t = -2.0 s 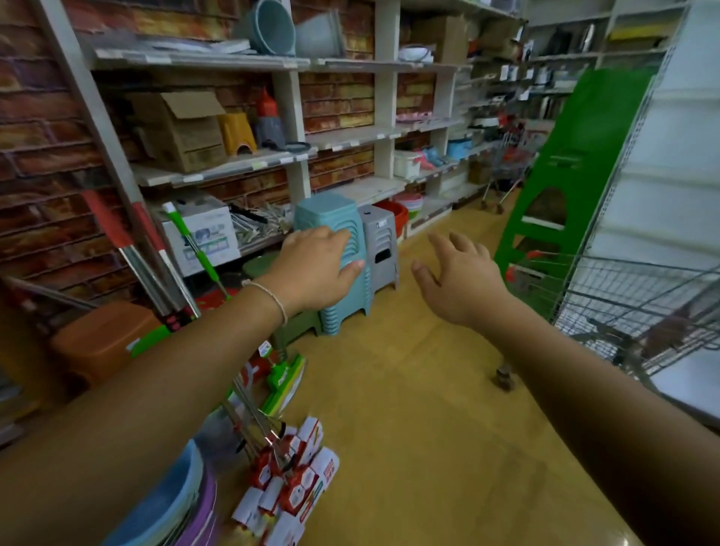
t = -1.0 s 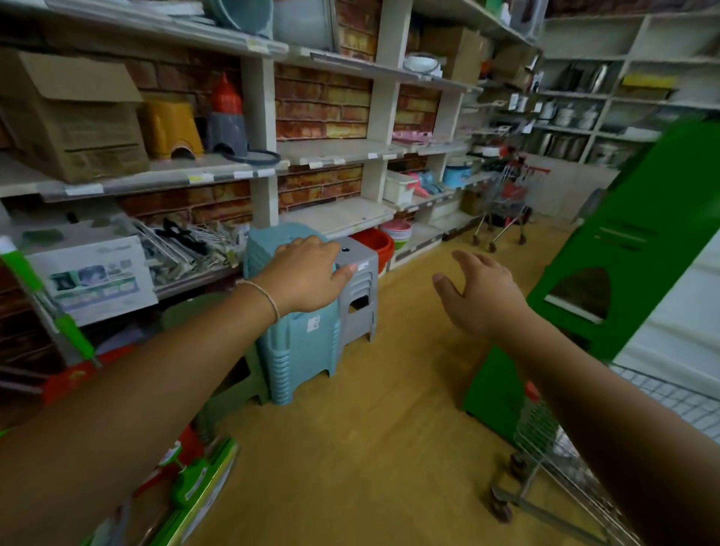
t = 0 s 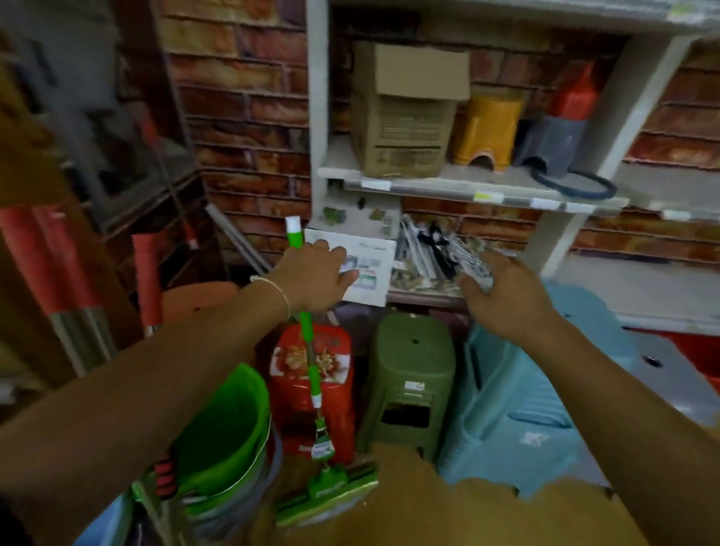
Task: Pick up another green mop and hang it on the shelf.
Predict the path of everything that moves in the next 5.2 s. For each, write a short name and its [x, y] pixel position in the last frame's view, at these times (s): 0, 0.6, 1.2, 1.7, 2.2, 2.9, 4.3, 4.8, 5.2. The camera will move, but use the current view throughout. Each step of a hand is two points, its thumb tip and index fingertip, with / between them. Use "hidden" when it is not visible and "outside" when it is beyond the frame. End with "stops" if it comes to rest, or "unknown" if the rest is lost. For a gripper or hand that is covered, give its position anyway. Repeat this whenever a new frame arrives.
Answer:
green sponge mop: [312, 366] [312, 366] [312, 366] [308, 337] [319, 359] [368, 381] hidden hidden hidden
left hand: [354, 272]/[338, 257] [320, 260]/[302, 253] [287, 273]/[278, 261] [292, 282]/[285, 283] [319, 300]/[317, 304] [393, 325]/[391, 319] unknown
right hand: [460, 277]/[479, 259] [390, 250]/[395, 239] [307, 247]/[315, 244] [285, 249]/[293, 244] [305, 266]/[310, 268] [389, 281]/[383, 283] unknown

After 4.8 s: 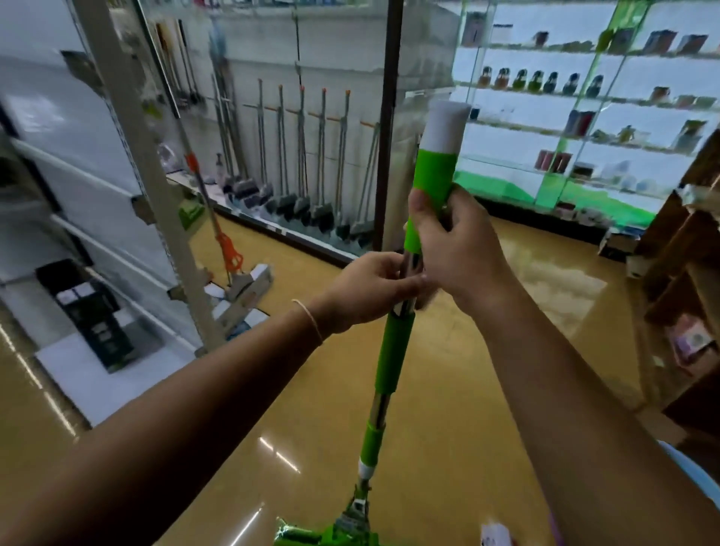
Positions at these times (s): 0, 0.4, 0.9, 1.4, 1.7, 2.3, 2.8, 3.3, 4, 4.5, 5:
green sponge mop: [388, 374] [379, 266] [371, 207] [359, 166] [359, 159] [350, 146] [324, 139] [281, 127] [237, 128] [217, 118] [202, 111]
left hand: [423, 280]/[425, 287] [400, 196]/[396, 210] [377, 166]/[379, 172] [372, 135]/[373, 143] [369, 129]/[370, 136] [353, 117]/[352, 125] [325, 112]/[325, 119] [278, 101]/[279, 109] [227, 95]/[227, 99] [202, 73]/[203, 81] unknown
right hand: [411, 187]/[411, 204] [382, 138]/[382, 151] [365, 119]/[365, 126] [361, 97]/[362, 103] [360, 95]/[361, 102] [344, 90]/[345, 97] [316, 85]/[316, 92] [270, 71]/[268, 77] [221, 66]/[220, 72] [198, 46]/[195, 50] unknown

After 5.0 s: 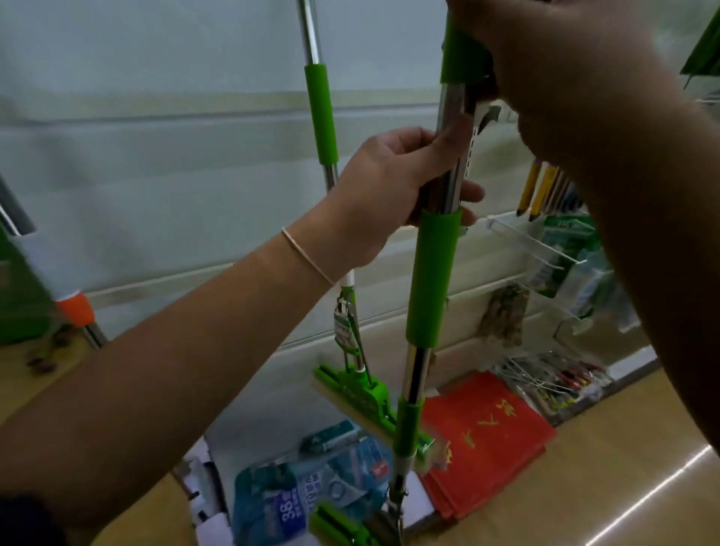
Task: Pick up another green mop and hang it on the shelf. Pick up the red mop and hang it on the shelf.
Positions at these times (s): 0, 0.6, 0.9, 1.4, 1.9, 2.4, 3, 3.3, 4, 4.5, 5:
green sponge mop: [458, 346] [421, 260] [415, 253] [397, 196] [380, 145] [363, 132] [329, 148] [326, 153] [315, 154] [324, 157] [323, 151]

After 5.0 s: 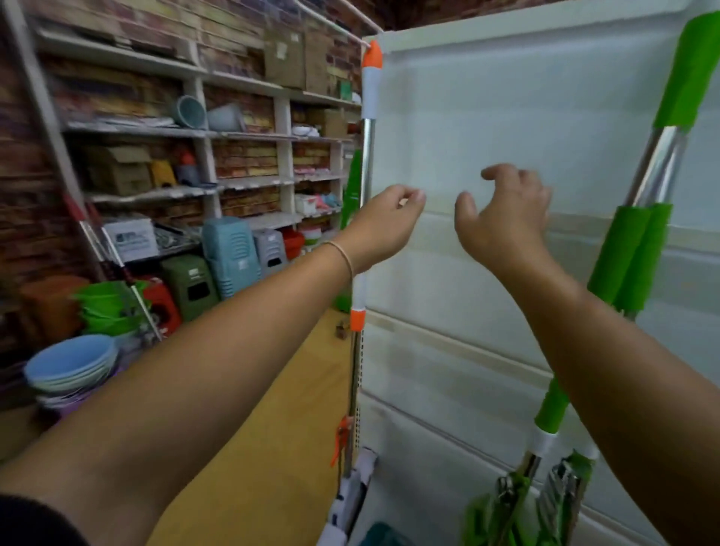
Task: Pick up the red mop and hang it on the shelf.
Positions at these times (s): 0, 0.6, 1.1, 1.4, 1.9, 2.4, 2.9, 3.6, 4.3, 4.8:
left hand: [423, 189]/[422, 197] [85, 260]/[90, 236] outside [12, 272]/[7, 262] [98, 232]/[90, 225] [131, 217]/[126, 213] [138, 210]/[134, 207] [154, 202]/[147, 200] [114, 207]/[107, 207] [107, 224]/[97, 224]
right hand: [467, 192]/[488, 172] [152, 231]/[183, 217] [37, 260]/[75, 249] [71, 252]/[101, 242] [132, 221]/[149, 214] [155, 209]/[170, 204] [175, 203]/[193, 200] [185, 191]/[194, 189] [142, 194]/[149, 194] [122, 214]/[126, 215]

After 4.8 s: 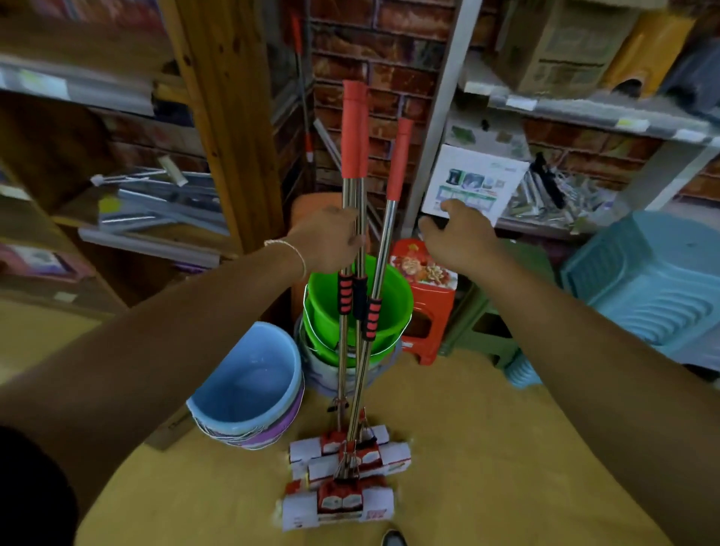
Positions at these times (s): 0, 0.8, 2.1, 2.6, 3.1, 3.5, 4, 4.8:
red-handled sponge mop: [371, 319] [382, 318] [363, 402] [370, 463] outside outside hidden hidden
left hand: [363, 234]/[353, 212] [382, 295]/[367, 282] [371, 366]/[365, 370] [380, 430]/[373, 406] [290, 528]/[303, 533] outside unknown
right hand: [422, 218]/[442, 211] [379, 230]/[384, 217] [369, 309]/[360, 311] [377, 396]/[362, 401] [249, 487]/[241, 508] outside unknown

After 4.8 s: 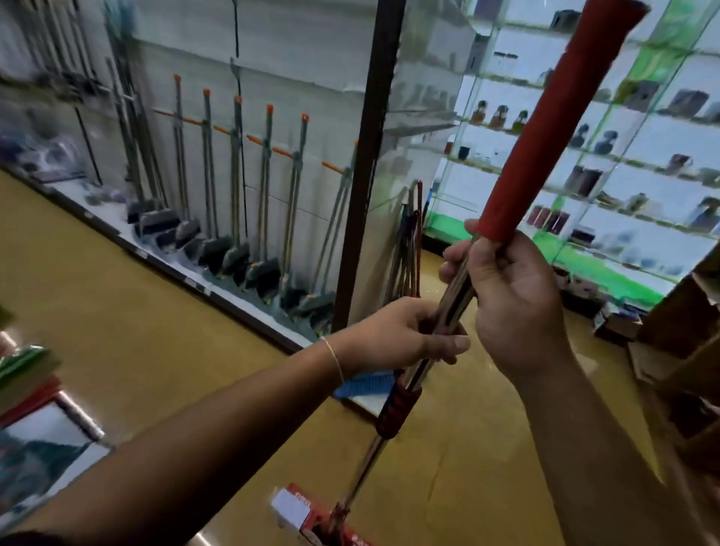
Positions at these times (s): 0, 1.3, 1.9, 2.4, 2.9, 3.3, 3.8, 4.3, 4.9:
red-handled sponge mop: [397, 409] [262, 196] [219, 162] [172, 141] [93, 113] [38, 92] outside outside outside
left hand: [467, 342]/[459, 340] [280, 179]/[279, 184] [221, 141]/[220, 147] [167, 122]/[165, 129] [82, 94]/[83, 96] [24, 69]/[24, 72] outside outside outside
right hand: [478, 238]/[463, 234] [263, 111]/[256, 116] [211, 89]/[205, 93] [150, 79]/[144, 81] [61, 40]/[53, 43] outside outside outside outside

